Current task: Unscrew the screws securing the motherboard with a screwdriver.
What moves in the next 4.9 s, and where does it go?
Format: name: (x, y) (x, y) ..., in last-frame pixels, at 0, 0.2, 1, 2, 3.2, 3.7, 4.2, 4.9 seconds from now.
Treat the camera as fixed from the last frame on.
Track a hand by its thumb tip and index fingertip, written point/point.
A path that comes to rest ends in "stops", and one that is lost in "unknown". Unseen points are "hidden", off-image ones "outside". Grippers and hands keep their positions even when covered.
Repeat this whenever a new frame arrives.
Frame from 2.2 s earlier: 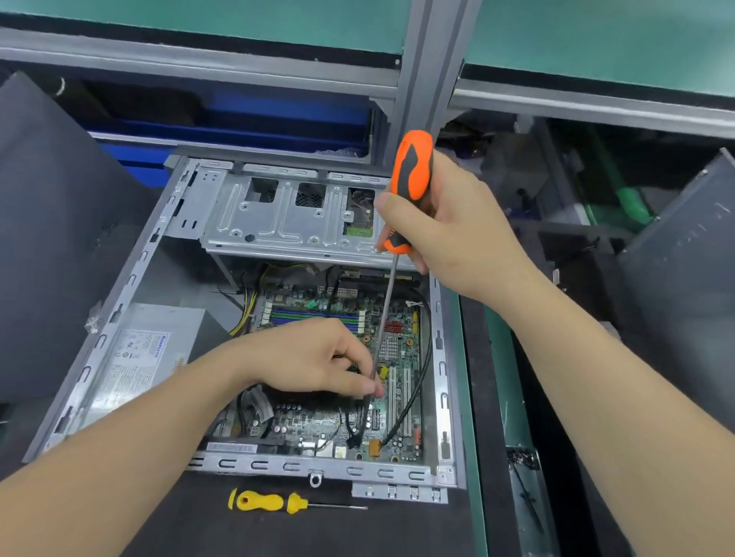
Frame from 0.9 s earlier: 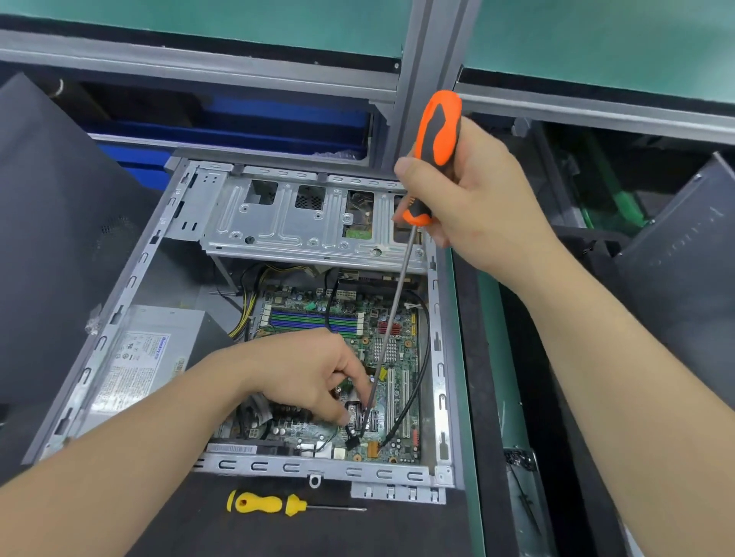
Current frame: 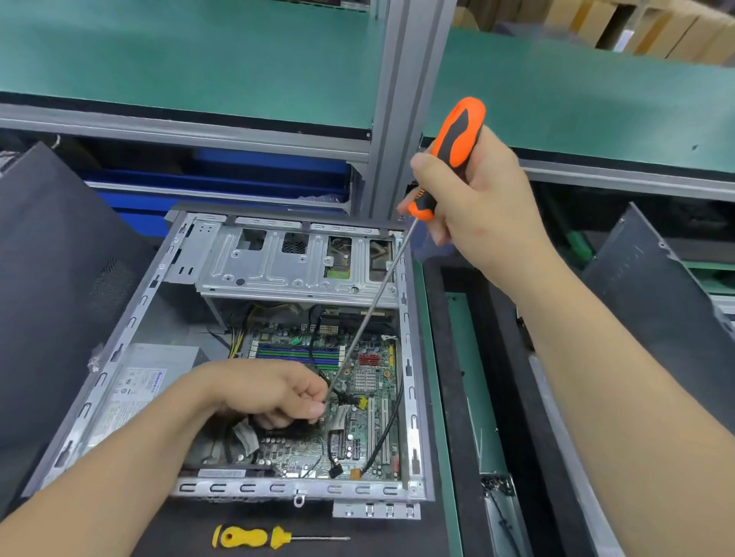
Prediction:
orange and black screwdriver: (423, 207) (447, 216) (362, 294) (362, 308) (369, 305) (367, 308) (372, 327) (380, 318)
left hand: (322, 411)/(300, 413) (316, 380)/(305, 377) (383, 383)/(387, 386) (380, 397)/(380, 402) (383, 400)/(382, 407) (386, 403)/(385, 410) (378, 423)/(384, 420) (390, 407)/(387, 419)
right hand: (424, 159)/(444, 176) (446, 162)/(462, 179) (339, 276)/(366, 274) (339, 289)/(366, 286) (343, 294)/(370, 288) (343, 298)/(366, 289) (346, 326)/(366, 312) (355, 310)/(377, 298)

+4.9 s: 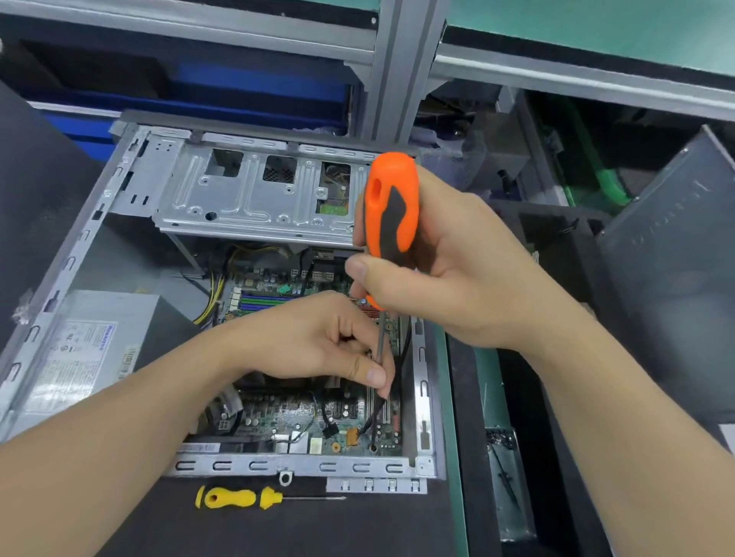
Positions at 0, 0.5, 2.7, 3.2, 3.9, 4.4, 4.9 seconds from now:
orange and black screwdriver: (387, 264) (389, 265) (430, 359) (425, 370) (481, 413) (452, 431) (487, 427)
left hand: (396, 374)/(392, 386) (396, 379)/(395, 389) (407, 415)/(420, 430) (427, 418)/(419, 423) (463, 420)/(397, 422) (471, 461)/(410, 382) (437, 426)/(469, 410)
right hand: (354, 253)/(385, 236) (354, 256)/(386, 241) (432, 400)/(415, 379) (380, 297)/(525, 349) (519, 405)/(434, 459) (338, 373)/(637, 415) (605, 374)/(498, 439)

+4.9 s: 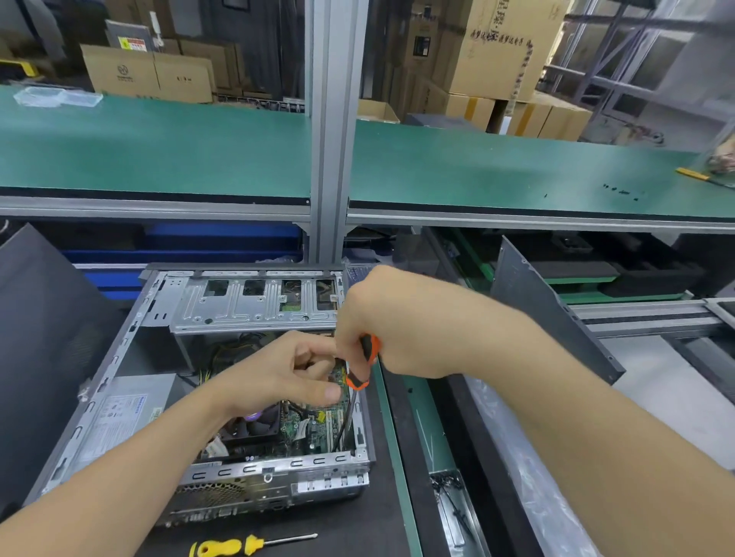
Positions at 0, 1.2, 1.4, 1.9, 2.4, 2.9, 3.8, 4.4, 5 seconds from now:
orange and black screwdriver: (359, 373) (349, 368) (351, 365) (331, 367) (340, 360) (319, 332) (329, 340) (317, 341) (301, 346)
left hand: (345, 390)/(356, 374) (347, 385)/(349, 375) (350, 374)/(330, 379) (360, 387)/(357, 377) (340, 381)/(325, 379) (344, 376)/(342, 364) (335, 374)/(323, 363) (334, 401)/(331, 403) (323, 415)/(329, 379)
right hand: (387, 333)/(358, 369) (374, 341)/(360, 374) (367, 352)/(349, 371) (280, 320)/(353, 318) (348, 363)/(337, 367) (253, 326)/(334, 325) (284, 353)/(303, 337) (311, 349)/(306, 324) (285, 359)/(290, 353)

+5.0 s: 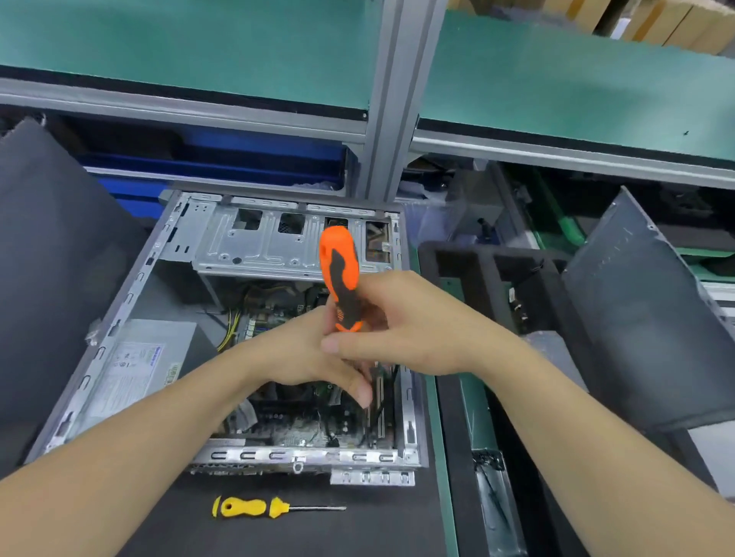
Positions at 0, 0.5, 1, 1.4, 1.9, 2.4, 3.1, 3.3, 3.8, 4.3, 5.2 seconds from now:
orange and black screwdriver: (350, 322) (334, 289) (356, 230) (369, 197) (378, 192) (438, 110) (463, 291) (453, 328) (408, 401) (396, 408) (418, 376)
left hand: (368, 403)/(382, 364) (363, 401)/(372, 389) (358, 419)/(376, 399) (367, 426)/(380, 408) (366, 405)/(354, 401) (319, 341)/(301, 327) (468, 238)/(468, 253) (457, 272)/(456, 292) (440, 328)/(465, 338) (459, 313)/(470, 342) (483, 341)/(469, 374)
right hand: (329, 337)/(335, 328) (321, 299)/(329, 297) (336, 238)/(342, 241) (351, 201)/(357, 209) (360, 191)/(366, 200) (410, 107)/(420, 111) (477, 305)/(460, 288) (481, 336)/(471, 310) (411, 408)/(418, 393) (412, 402)/(410, 397) (487, 377)/(473, 378)

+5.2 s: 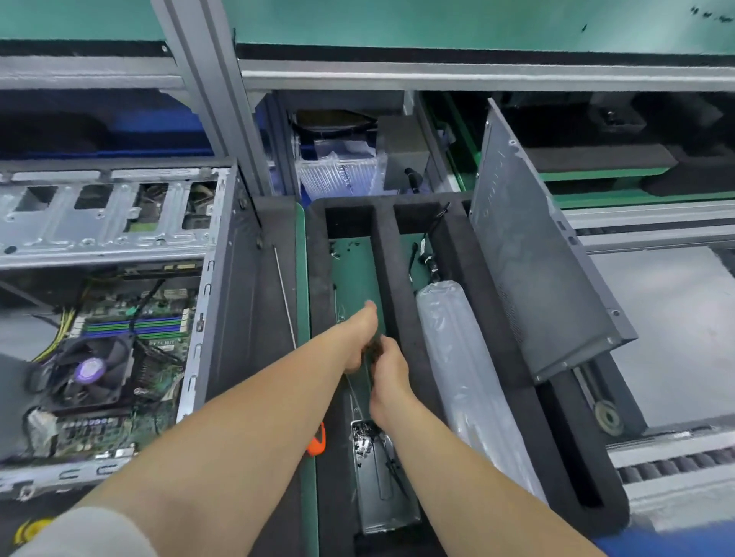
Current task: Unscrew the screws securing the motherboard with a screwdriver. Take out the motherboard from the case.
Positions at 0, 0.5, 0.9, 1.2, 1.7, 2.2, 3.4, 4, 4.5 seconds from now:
orange and black screwdriver: (296, 350) (296, 350) (332, 415) (267, 462) (252, 471) stops
green motherboard with cooling fan: (121, 373) (121, 373) (121, 373) (121, 373) (121, 373) (121, 373) (121, 373) (106, 365) (108, 366)
left hand: (372, 302)/(369, 339) (373, 306)/(364, 337) (366, 314)/(363, 336) (317, 343)/(309, 338) (305, 369)/(294, 365) (242, 269)/(263, 264) (30, 346)/(64, 331) (22, 328)/(60, 325) (25, 323)/(80, 279)
right hand: (378, 340)/(360, 343) (377, 346)/(369, 337) (306, 390)/(324, 378) (269, 435)/(275, 443) (267, 422)/(266, 415) (276, 327)/(279, 317) (114, 323)/(100, 331) (84, 415)/(92, 340) (97, 367)/(86, 279)

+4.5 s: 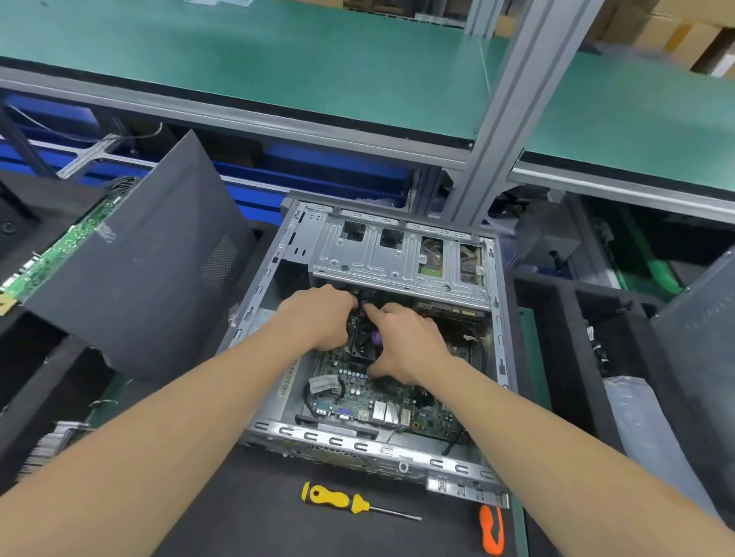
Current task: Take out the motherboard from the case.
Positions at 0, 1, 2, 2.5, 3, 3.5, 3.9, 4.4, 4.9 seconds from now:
left hand: (335, 323)/(362, 298) (368, 346)/(401, 338) (383, 350)/(390, 342) (366, 358)/(397, 338) (360, 371)/(392, 324) (373, 386)/(392, 316) (384, 373)/(393, 300) (397, 359)/(374, 317) (377, 358)/(371, 305)
right hand: (369, 372)/(367, 299) (354, 396)/(351, 385) (344, 390)/(353, 388) (353, 412)/(377, 410) (391, 422)/(395, 417) (456, 426)/(455, 454) (458, 421)/(457, 441) (449, 418)/(437, 428) (399, 362)/(377, 339)

